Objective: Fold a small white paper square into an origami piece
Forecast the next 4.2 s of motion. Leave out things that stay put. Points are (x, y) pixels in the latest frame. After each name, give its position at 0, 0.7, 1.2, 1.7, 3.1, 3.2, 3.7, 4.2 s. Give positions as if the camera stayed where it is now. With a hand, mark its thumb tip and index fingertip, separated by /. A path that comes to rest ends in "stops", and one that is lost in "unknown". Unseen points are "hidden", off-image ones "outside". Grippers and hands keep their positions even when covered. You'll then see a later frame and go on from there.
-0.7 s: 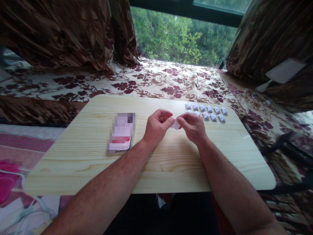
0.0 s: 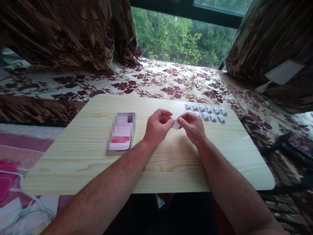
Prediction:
small white folded paper: (176, 123) (177, 126) (175, 127) (173, 118) (175, 119) (176, 119) (174, 123) (174, 125)
left hand: (176, 120)/(172, 116) (177, 123)/(174, 119) (175, 123)/(170, 120) (171, 116)/(165, 112) (175, 121)/(172, 117) (175, 120)/(173, 116) (173, 123)/(173, 120) (174, 123)/(172, 120)
right hand: (177, 118)/(179, 121) (177, 121)/(178, 123) (175, 121)/(177, 125) (172, 123)/(175, 126) (177, 120)/(179, 122) (177, 120)/(179, 122) (177, 123)/(176, 121) (178, 123)/(176, 123)

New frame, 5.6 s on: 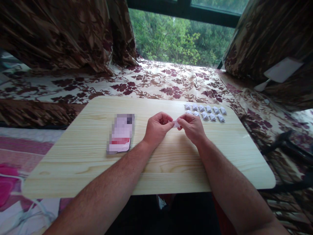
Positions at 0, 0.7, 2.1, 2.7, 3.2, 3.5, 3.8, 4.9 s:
left hand: (175, 123)/(172, 122) (176, 123)/(170, 118) (177, 124)/(172, 118) (174, 121)/(170, 117) (172, 120)/(168, 115) (174, 122)/(169, 116) (174, 123)/(168, 118) (175, 124)/(171, 115)

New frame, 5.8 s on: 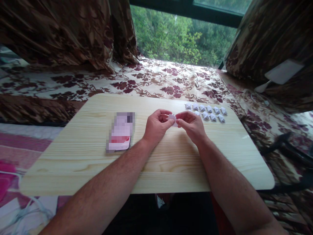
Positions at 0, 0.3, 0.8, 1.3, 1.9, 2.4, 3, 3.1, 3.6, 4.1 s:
small white folded paper: (173, 120) (176, 123) (177, 126) (177, 127) (177, 128) (176, 129) (177, 129) (177, 127) stops
left hand: (176, 120)/(172, 114) (178, 123)/(173, 116) (177, 124)/(176, 120) (175, 125)/(175, 122) (175, 126)/(175, 122) (173, 127)/(173, 124) (179, 124)/(172, 123) (179, 124)/(172, 122) (176, 120)/(174, 122) (179, 124)/(175, 126)
right hand: (176, 121)/(177, 118) (176, 121)/(180, 121) (176, 123)/(179, 121) (177, 124)/(179, 122) (177, 125)/(178, 122) (178, 126)/(176, 126) (181, 125)/(178, 125) (181, 124)/(179, 120) (176, 123)/(178, 124) (177, 123)/(178, 124)

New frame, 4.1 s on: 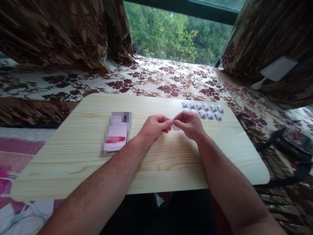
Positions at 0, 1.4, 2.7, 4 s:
left hand: (175, 122)/(172, 125) (176, 122)/(173, 122) (174, 123)/(172, 125) (171, 118)/(169, 119)

